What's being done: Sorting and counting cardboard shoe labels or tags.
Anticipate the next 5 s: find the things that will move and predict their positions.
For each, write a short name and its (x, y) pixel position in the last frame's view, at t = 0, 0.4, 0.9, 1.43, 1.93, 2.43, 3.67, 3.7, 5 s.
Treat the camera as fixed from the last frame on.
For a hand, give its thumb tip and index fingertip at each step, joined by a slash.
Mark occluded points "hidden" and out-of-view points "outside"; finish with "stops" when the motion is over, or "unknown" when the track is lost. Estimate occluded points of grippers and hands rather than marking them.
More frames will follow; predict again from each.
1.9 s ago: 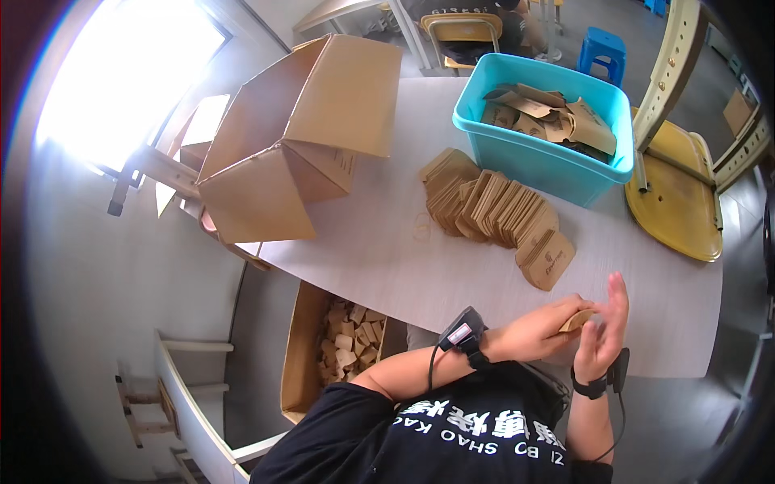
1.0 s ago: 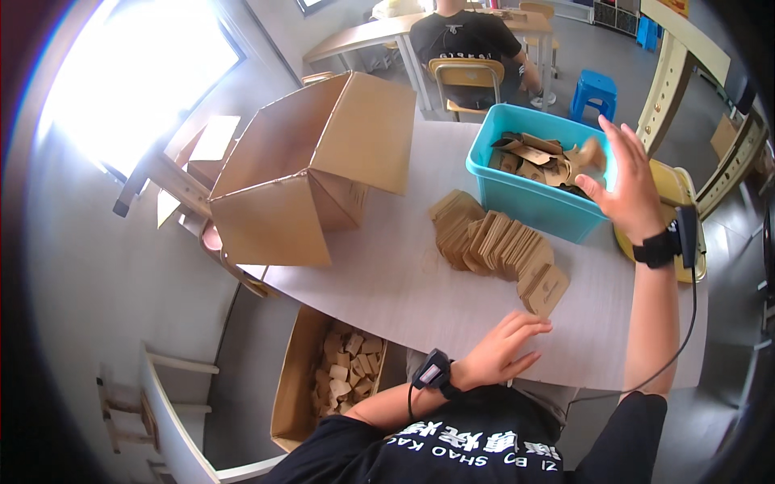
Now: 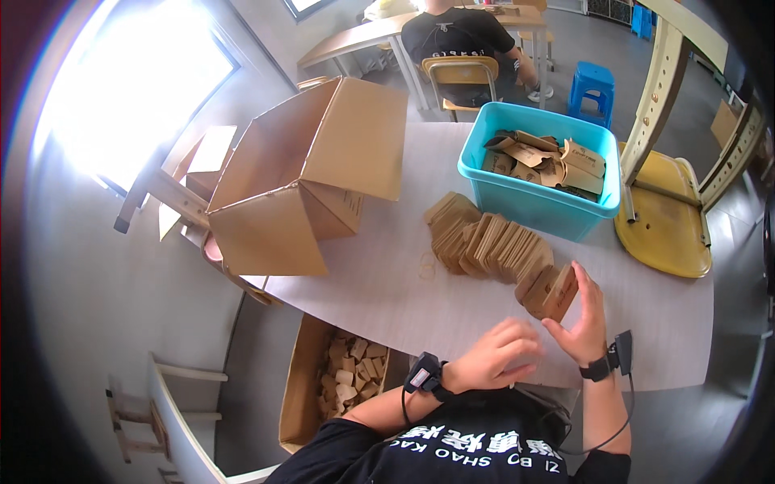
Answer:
brown cardboard pillow box: (559, 294) (561, 346) (579, 346) (562, 327) (555, 332) (553, 351) (581, 355) (581, 355) (579, 369)
left hand: (534, 369)/(540, 354) (545, 350)/(554, 338) (567, 369)/(587, 347) (558, 361)/(577, 311) (549, 364)/(563, 321) (543, 381)/(559, 349) (577, 386)/(595, 338) (577, 386)/(594, 338) (575, 393)/(588, 349)
right hand: (545, 324)/(580, 265) (565, 356)/(579, 328) (586, 342)/(592, 336) (570, 330)/(582, 330) (568, 337)/(577, 335) (566, 365)/(574, 360) (606, 356)/(587, 308) (602, 358)/(587, 308) (573, 388)/(585, 375)

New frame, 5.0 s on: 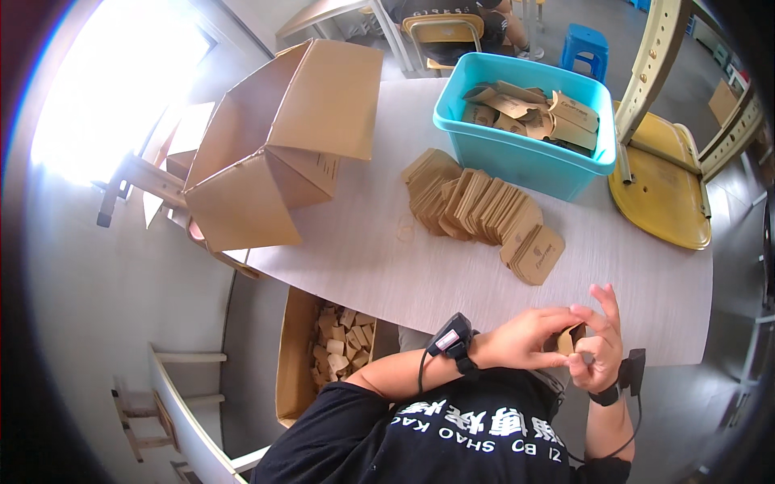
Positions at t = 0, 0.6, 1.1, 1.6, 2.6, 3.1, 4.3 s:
brown cardboard pillow box: (570, 340) (577, 318) (572, 314) (573, 320) (611, 269) (559, 114) (559, 114)
brown cardboard pillow box: (539, 255) (539, 255) (539, 255) (539, 255) (539, 255) (539, 255) (556, 264)
left hand: (567, 366)/(581, 319) (578, 338)/(584, 308) (571, 312)/(576, 305) (568, 330)/(585, 302) (545, 334)/(555, 287) (529, 343)/(535, 323) (524, 334)/(530, 309)
right hand: (564, 362)/(577, 347) (588, 333)/(584, 326) (591, 316)/(580, 310) (582, 311)/(593, 285) (582, 295)/(625, 223) (586, 234)/(615, 183) (543, 298)/(573, 239)

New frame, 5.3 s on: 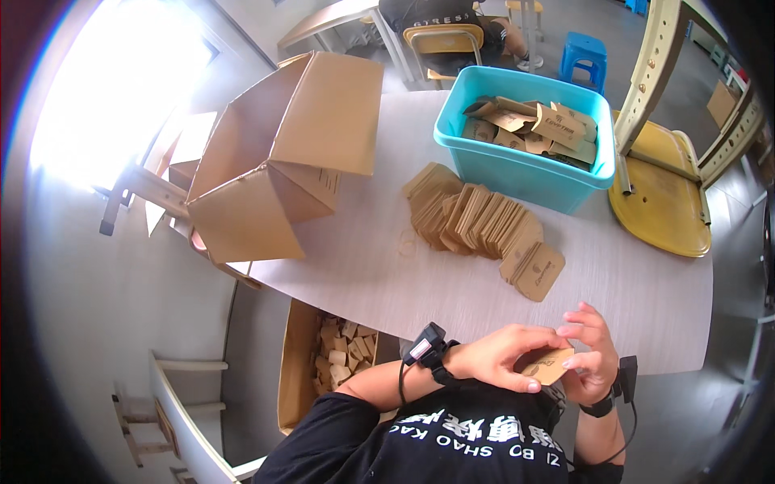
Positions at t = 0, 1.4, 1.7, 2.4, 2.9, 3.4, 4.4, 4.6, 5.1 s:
brown cardboard pillow box: (547, 365) (554, 350) (557, 340) (554, 351) (548, 360) (579, 334) (575, 337) (577, 334) (570, 329)
left hand: (536, 394)/(563, 348) (550, 374)/(565, 347) (549, 371)/(571, 325) (542, 383)/(569, 338) (534, 388)/(558, 366) (569, 341)/(576, 328) (570, 354)/(590, 323) (571, 351)/(590, 315) (564, 349)/(577, 288)
right hand: (550, 373)/(565, 364) (576, 343)/(553, 299) (575, 350)/(562, 291) (547, 372)/(559, 363) (555, 373)/(562, 353) (587, 337)/(579, 337) (584, 319)/(594, 292) (562, 352)/(566, 328) (542, 347)/(582, 285)

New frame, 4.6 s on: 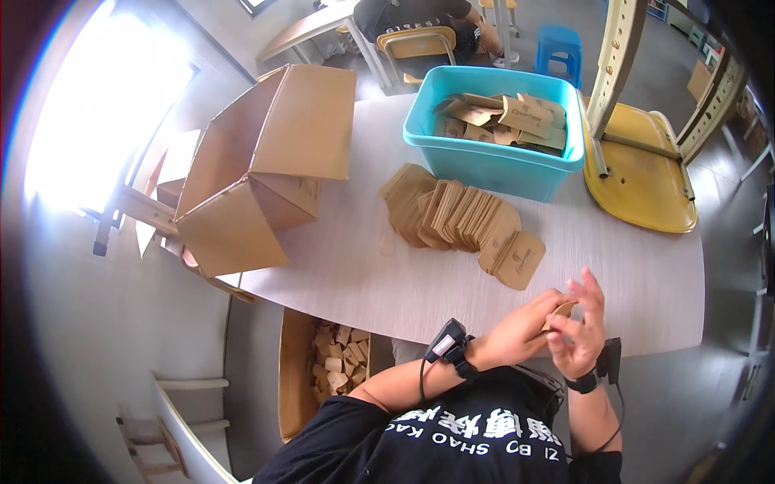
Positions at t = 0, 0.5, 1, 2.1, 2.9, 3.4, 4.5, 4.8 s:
brown cardboard pillow box: (559, 316) (556, 308) (460, 121) stops
brown cardboard pillow box: (519, 260) (519, 260) (519, 260) (532, 349) (544, 365) (545, 349) (549, 335) (549, 323)
left hand: (561, 336)/(576, 299) (553, 335)/(558, 272) (526, 348)/(544, 303) (524, 346)/(536, 338) (536, 390)/(561, 359) (540, 379)/(561, 336) (543, 366)/(565, 321) (545, 356)/(565, 308)
right hand: (550, 337)/(551, 313) (527, 332)/(563, 268) (530, 173)/(549, 103) (524, 393)/(538, 308) (550, 369)/(561, 357) (551, 367)/(567, 358) (575, 334)/(552, 288) (563, 333)/(553, 285)

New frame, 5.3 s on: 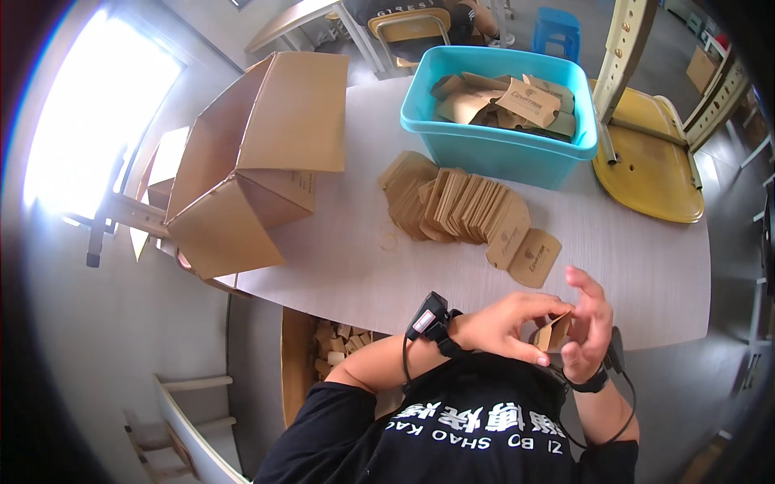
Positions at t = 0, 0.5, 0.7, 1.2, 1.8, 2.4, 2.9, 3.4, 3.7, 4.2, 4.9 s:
brown cardboard pillow box: (553, 333) (553, 329) (548, 344) (565, 319) (564, 305) (558, 320) (558, 313) (512, 59) (432, 107) stops
left hand: (542, 370)/(568, 319) (549, 361)/(565, 316) (535, 375)/(562, 339) (566, 333)/(572, 305) (554, 305)/(560, 293) (561, 337)/(581, 307) (560, 330)/(575, 291) (533, 326)/(540, 282) (534, 327)/(549, 288) (538, 363)/(545, 348) (539, 364)/(542, 351)
right hand: (568, 349)/(577, 308) (545, 351)/(559, 333) (556, 360)/(562, 334) (576, 333)/(571, 327) (566, 303)/(569, 287) (574, 302)/(586, 273) (534, 339)/(574, 273) (499, 85)/(501, 7) (501, 106)/(500, 40) (527, 296)/(548, 228) (542, 288)/(547, 238)

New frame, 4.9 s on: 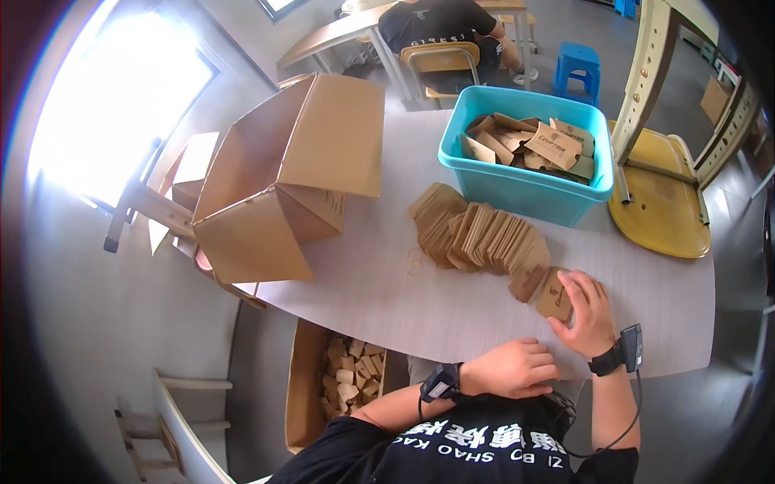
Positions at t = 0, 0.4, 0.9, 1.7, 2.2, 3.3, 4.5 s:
brown cardboard pillow box: (556, 295) (565, 293) (568, 362) (571, 368) (567, 358) (565, 335) (560, 340)
left hand: (548, 389)/(552, 377) (547, 390)/(555, 377) (554, 366)/(560, 349) (566, 397)/(584, 360) (564, 385)/(578, 338) (558, 365)/(574, 329) (553, 377)/(573, 320)
right hand: (556, 319)/(564, 272) (567, 320)/(586, 272) (564, 381)/(571, 355) (574, 370)/(590, 362) (576, 366)/(588, 357) (597, 329)/(564, 280) (559, 362)/(569, 342)

